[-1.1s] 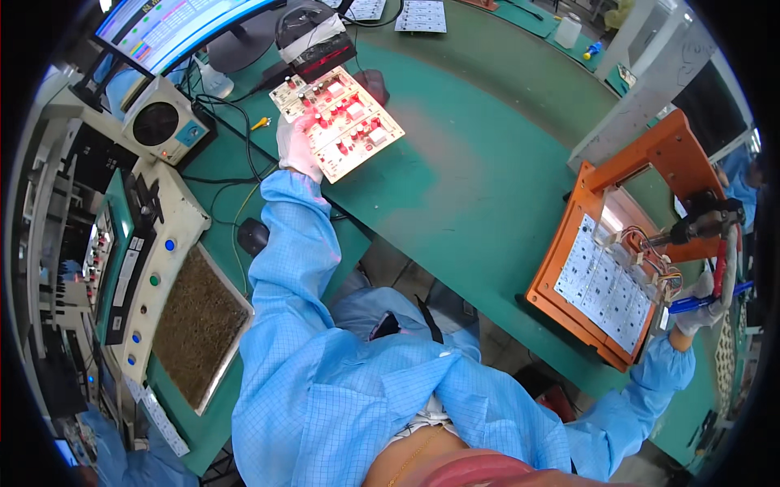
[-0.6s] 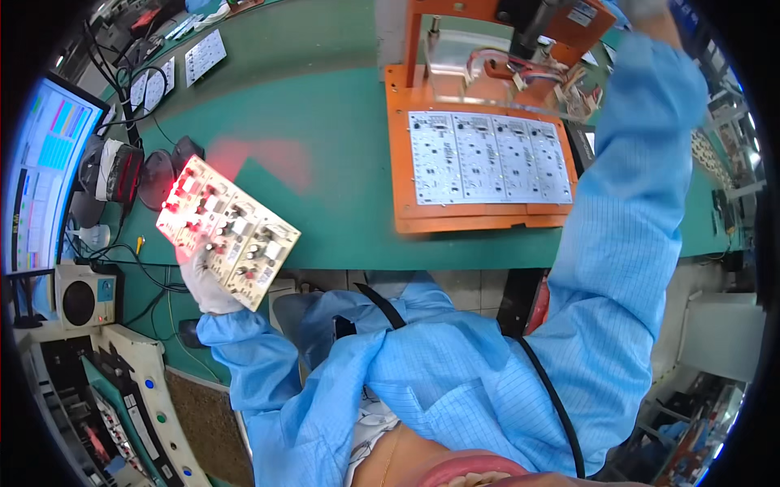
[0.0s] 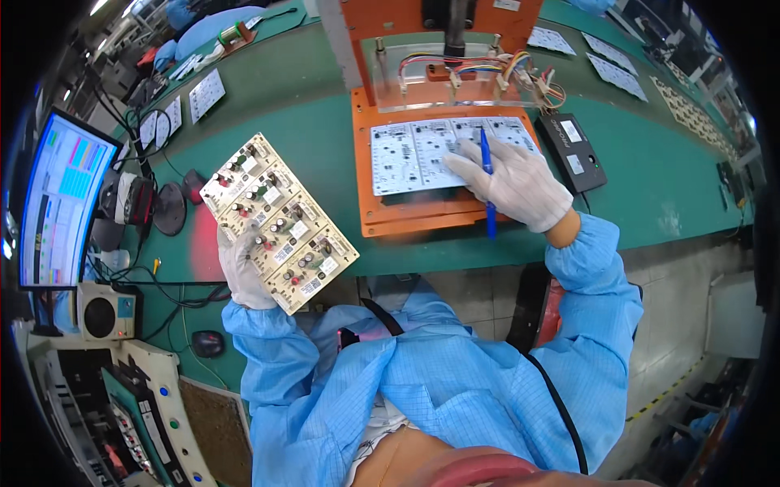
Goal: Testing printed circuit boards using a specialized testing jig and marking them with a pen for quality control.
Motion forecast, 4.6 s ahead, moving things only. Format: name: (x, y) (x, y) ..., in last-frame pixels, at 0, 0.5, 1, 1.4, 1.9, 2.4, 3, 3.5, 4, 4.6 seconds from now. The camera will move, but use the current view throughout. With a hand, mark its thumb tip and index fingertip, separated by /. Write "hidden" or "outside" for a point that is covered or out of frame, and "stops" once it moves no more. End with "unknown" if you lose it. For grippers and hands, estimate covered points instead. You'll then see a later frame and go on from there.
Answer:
blue pen: (487, 180) (591, 90) (612, 82) (369, 276) (319, 253) (306, 236) (505, 195) (564, 148) (517, 80) (259, 92)
circuit board panel: (279, 223) (268, 228) (274, 217) (285, 228) (251, 255) (256, 256) (439, 149) (449, 155) (436, 166) (436, 166)
circuit board panel: (451, 155) (559, 57) hidden hidden hidden hidden hidden hidden hidden hidden
circuit board panel: (206, 95) (206, 95) (206, 95) (206, 95) (206, 95) (206, 95) (206, 95) (206, 95) (206, 95) (226, 89)
orange test jig's lever press: (456, 30) (456, 30) (456, 30) (456, 30) (456, 30) (456, 30) (451, 36) (446, 42) (440, 49) hidden
left hand: (252, 233)/(239, 201) (240, 242)/(223, 213) (251, 219)/(231, 193) (273, 246)/(260, 223) (246, 260)/(225, 243) (257, 266)/(221, 246) (367, 200)/(310, 147) (429, 216)/(425, 186) (194, 315)/(168, 295) (156, 473)/(152, 472)
right hand: (480, 187)/(460, 162) (590, 84)/(577, 63) (625, 83)/(626, 73) (345, 263)/(341, 265) (297, 246)/(277, 248) (272, 221)/(261, 216) (495, 175)/(469, 154) (545, 101)/(533, 83) (491, 20)/outside (253, 89)/(246, 86)

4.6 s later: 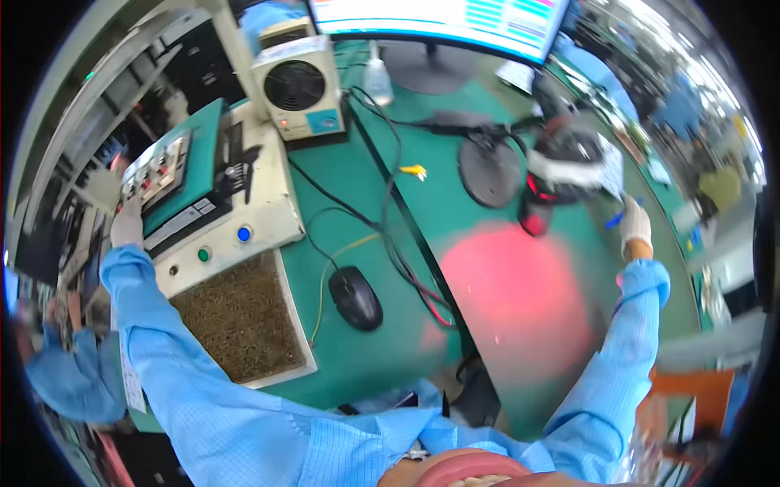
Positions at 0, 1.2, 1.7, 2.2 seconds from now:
blue pen: (622, 215) (612, 352) (326, 288) (401, 316)
circuit board panel: (156, 173) (208, 329) (197, 340) (197, 340)
circuit board panel: (609, 168) (618, 85) (267, 313) (180, 173)
left hand: (135, 205)/(133, 195) (214, 355)/(211, 341) (214, 276)/(224, 232) (132, 200)/(136, 194)
right hand: (624, 209)/(622, 196) (625, 261)/(622, 207) (304, 310)/(265, 291) (359, 297)/(360, 265)

